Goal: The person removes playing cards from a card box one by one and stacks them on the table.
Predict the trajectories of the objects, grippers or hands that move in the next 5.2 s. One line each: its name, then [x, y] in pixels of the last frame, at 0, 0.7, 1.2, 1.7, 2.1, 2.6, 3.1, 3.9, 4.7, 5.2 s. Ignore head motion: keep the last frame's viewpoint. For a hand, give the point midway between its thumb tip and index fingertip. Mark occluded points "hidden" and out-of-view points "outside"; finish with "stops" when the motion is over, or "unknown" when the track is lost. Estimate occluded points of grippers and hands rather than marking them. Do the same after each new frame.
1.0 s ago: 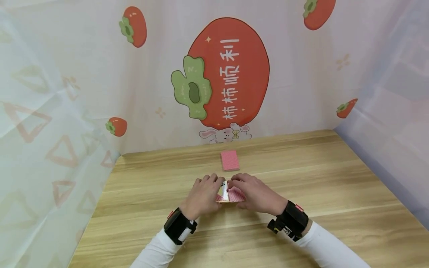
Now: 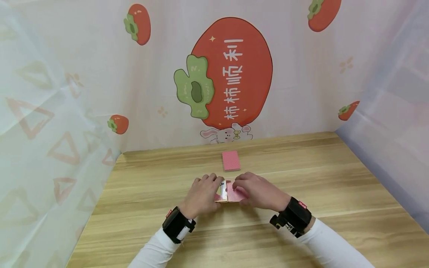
pink-backed playing card: [235, 192] [244, 177] [238, 160] [231, 159] [228, 159] stops
right hand: [234, 198] [243, 185] [238, 170] [230, 161] [227, 162] stops

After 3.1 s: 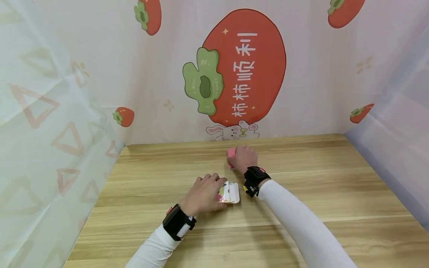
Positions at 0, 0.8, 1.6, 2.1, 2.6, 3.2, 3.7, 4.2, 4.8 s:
left hand: [223, 195] [223, 196] [223, 196] [222, 196] [224, 195] [228, 192] stops
right hand: [230, 159] [230, 159] [229, 160] [230, 160] [232, 160] [234, 190] [237, 194] [238, 196] [247, 194]

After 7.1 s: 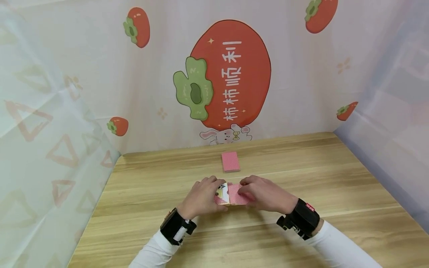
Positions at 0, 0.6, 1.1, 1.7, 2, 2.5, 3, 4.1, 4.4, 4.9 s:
pink-backed playing card: [239, 194] [246, 175] [235, 156] [230, 157] [229, 158] [226, 158] stops
right hand: [240, 202] [246, 184] [235, 165] [228, 160] [226, 161] stops

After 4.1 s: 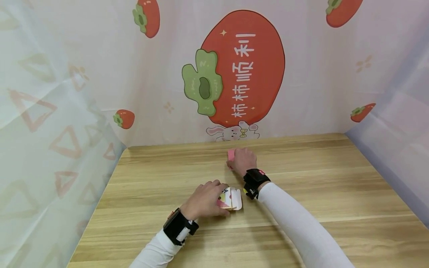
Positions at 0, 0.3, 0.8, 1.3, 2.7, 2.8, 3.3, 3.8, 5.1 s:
left hand: [226, 203] [226, 203] [226, 203] [225, 203] [232, 196] stops
right hand: [229, 162] [229, 163] [230, 161] [233, 159] [238, 199] [238, 199] [238, 198] [238, 200] [247, 199]

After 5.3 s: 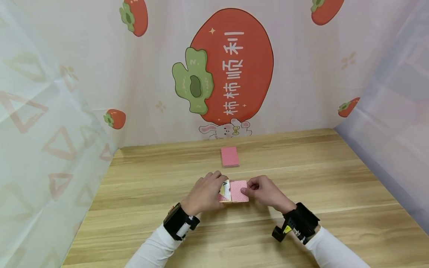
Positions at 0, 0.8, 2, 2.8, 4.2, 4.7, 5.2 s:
pink-backed playing card: [239, 191] [239, 192] [240, 194] [244, 191] [233, 152] [230, 152] [228, 153]
left hand: [223, 194] [223, 195] [223, 196] [221, 195] [222, 202] stops
right hand: [241, 194] [235, 198] [235, 202] [245, 200] [231, 159] [228, 159] [226, 160]

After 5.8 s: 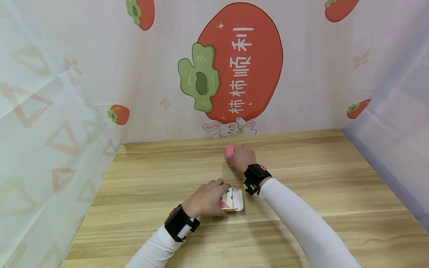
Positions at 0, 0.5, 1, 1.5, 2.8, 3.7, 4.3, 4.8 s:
right hand: [229, 157] [227, 158] [227, 159] [226, 160] [226, 160] [227, 158] [228, 158] [240, 161]

